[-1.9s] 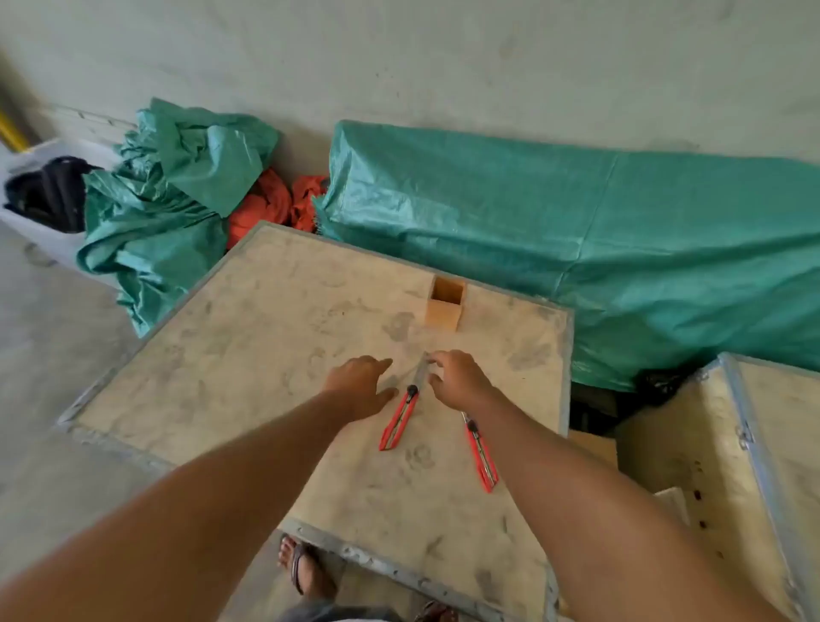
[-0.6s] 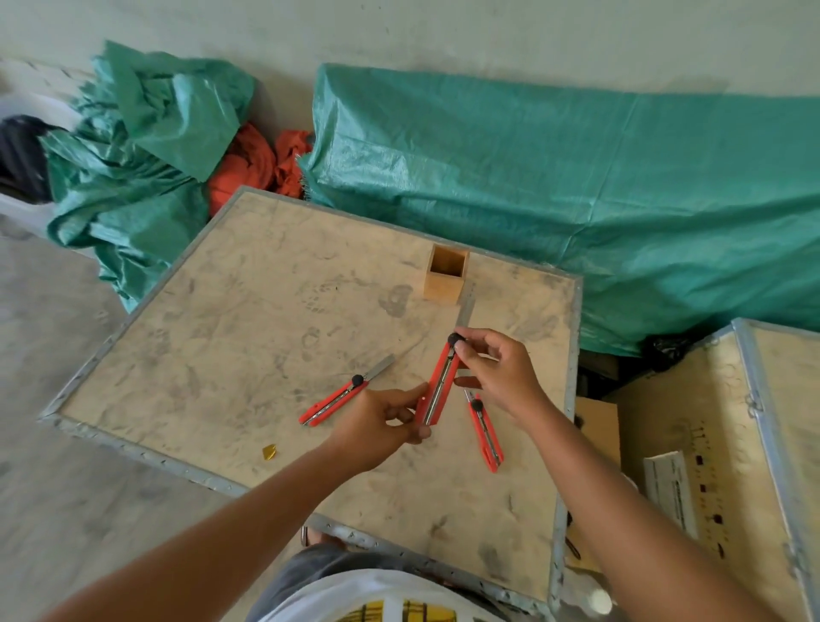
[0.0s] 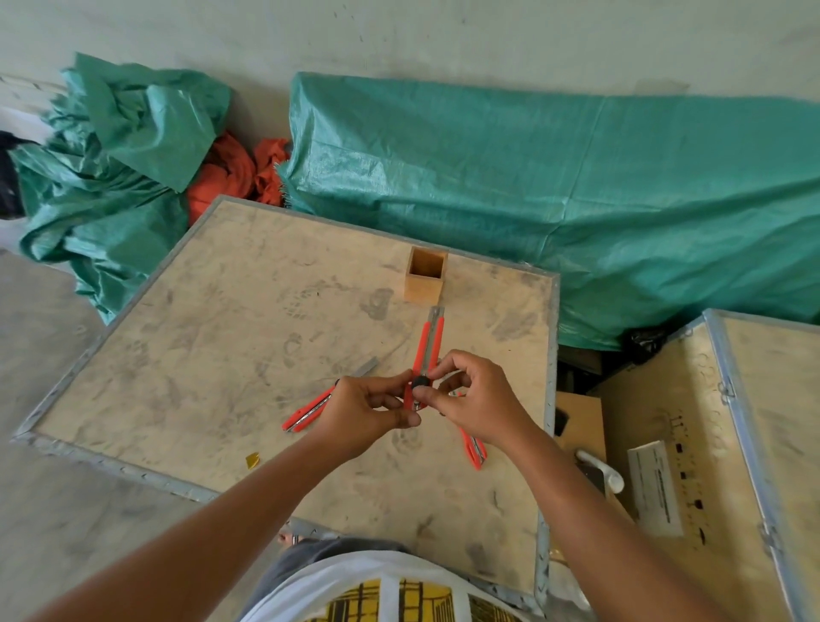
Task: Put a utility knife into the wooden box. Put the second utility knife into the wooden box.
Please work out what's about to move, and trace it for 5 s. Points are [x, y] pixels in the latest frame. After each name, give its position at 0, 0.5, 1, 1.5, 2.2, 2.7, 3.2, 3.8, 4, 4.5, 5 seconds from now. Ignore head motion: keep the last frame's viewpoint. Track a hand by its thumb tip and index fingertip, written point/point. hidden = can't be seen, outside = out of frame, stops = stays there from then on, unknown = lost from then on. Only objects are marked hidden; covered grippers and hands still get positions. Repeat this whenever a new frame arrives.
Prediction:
red utility knife: [425, 358] [432, 346] [446, 290] [449, 242] [438, 254] stops
red utility knife: [313, 409] [313, 409] [313, 409] [313, 409] [313, 409] [313, 409] [322, 403] [369, 356] [387, 355] [412, 323] [414, 309]
left hand: [416, 422]/[412, 377] [423, 413]/[421, 367] [429, 341]/[428, 303] [415, 275]/[405, 251] [405, 281]/[398, 266] [322, 387]/[316, 370] [311, 426]/[315, 411] [346, 401]/[358, 366] [365, 394]/[375, 358] [391, 379]/[399, 342] [395, 367]/[402, 330]
right hand: [418, 388]/[430, 383] [425, 378]/[426, 361] [453, 292]/[450, 279] [452, 248]/[448, 237] [444, 273]/[438, 258] [364, 377]/[355, 371] [340, 389]/[342, 381] [386, 326]/[388, 317] [400, 329]/[401, 317] [403, 352]/[408, 343] [407, 338]/[412, 328]

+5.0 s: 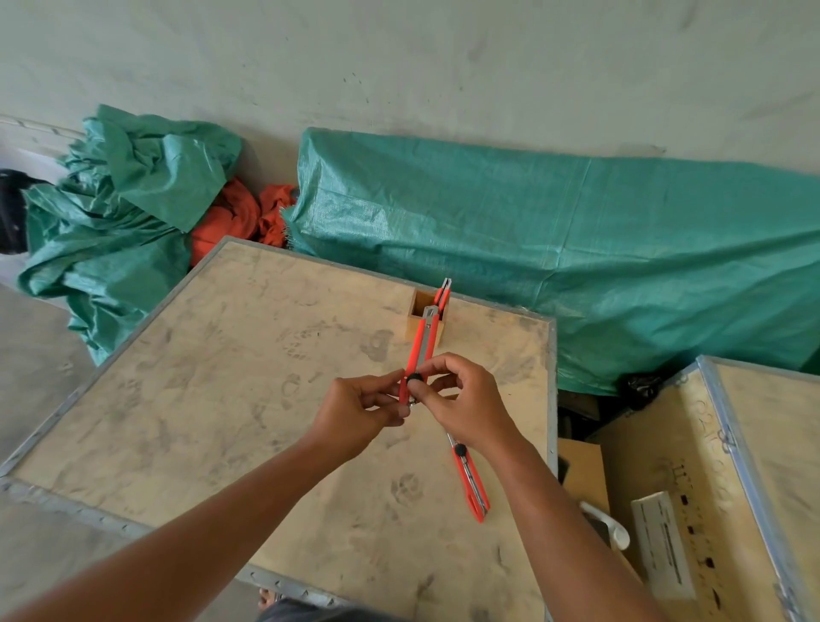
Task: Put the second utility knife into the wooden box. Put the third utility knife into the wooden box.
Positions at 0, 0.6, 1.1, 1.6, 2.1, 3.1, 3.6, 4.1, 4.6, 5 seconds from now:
red utility knife: [420, 354] [434, 324] [448, 282] [434, 296] [443, 303] [443, 303] [443, 303] hidden hidden hidden
red utility knife: [470, 480] [470, 480] [470, 480] [470, 480] [470, 480] [473, 478] [455, 401] [425, 323] [444, 306] [459, 298]
left hand: [400, 412]/[407, 375] [408, 370]/[417, 336] [423, 311]/[413, 287] [419, 319]/[414, 298] [420, 341]/[409, 326] [476, 512]/[478, 491] [444, 433]/[452, 401] [402, 356]/[410, 334] [423, 345]/[430, 325] [435, 339]/[440, 319]
right hand: [413, 383]/[417, 373] [442, 328]/[439, 314] [453, 286]/[450, 270] [442, 306]/[436, 292] [461, 333]/[456, 319] [471, 460]/[461, 447] [463, 382]/[458, 368] [434, 321]/[427, 311] [437, 331]/[431, 318] [445, 327]/[449, 318]

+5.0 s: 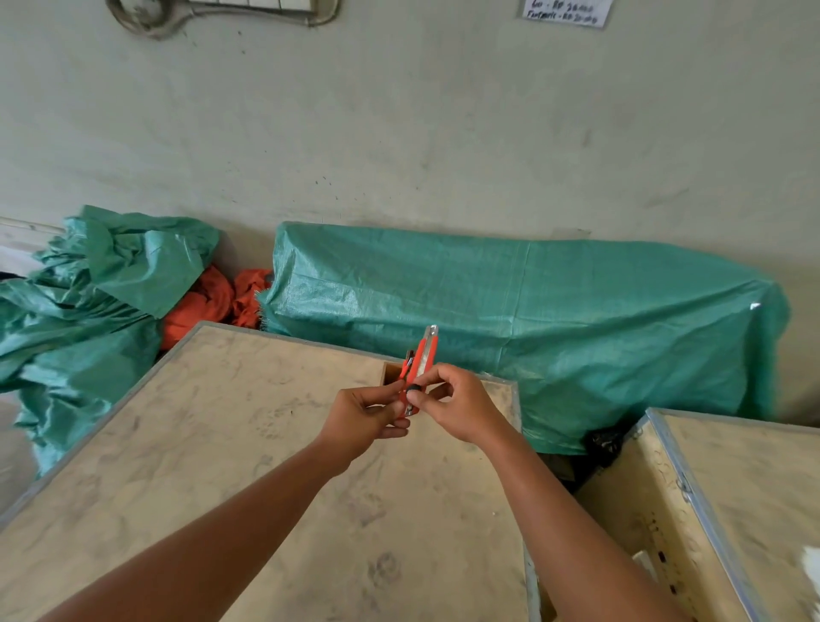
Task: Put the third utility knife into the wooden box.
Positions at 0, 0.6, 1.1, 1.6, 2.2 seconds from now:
red utility knife: [420, 368] [410, 366] [421, 352] [399, 360] [399, 362]
left hand: [401, 407]/[405, 388] [390, 400]/[392, 382] [383, 387]/[387, 373] [385, 386]/[378, 367] [392, 379]/[384, 361]
right hand: [409, 395]/[413, 387] [415, 368]/[411, 363] [421, 363]/[418, 347] [402, 366]/[397, 357] [406, 374]/[403, 361]

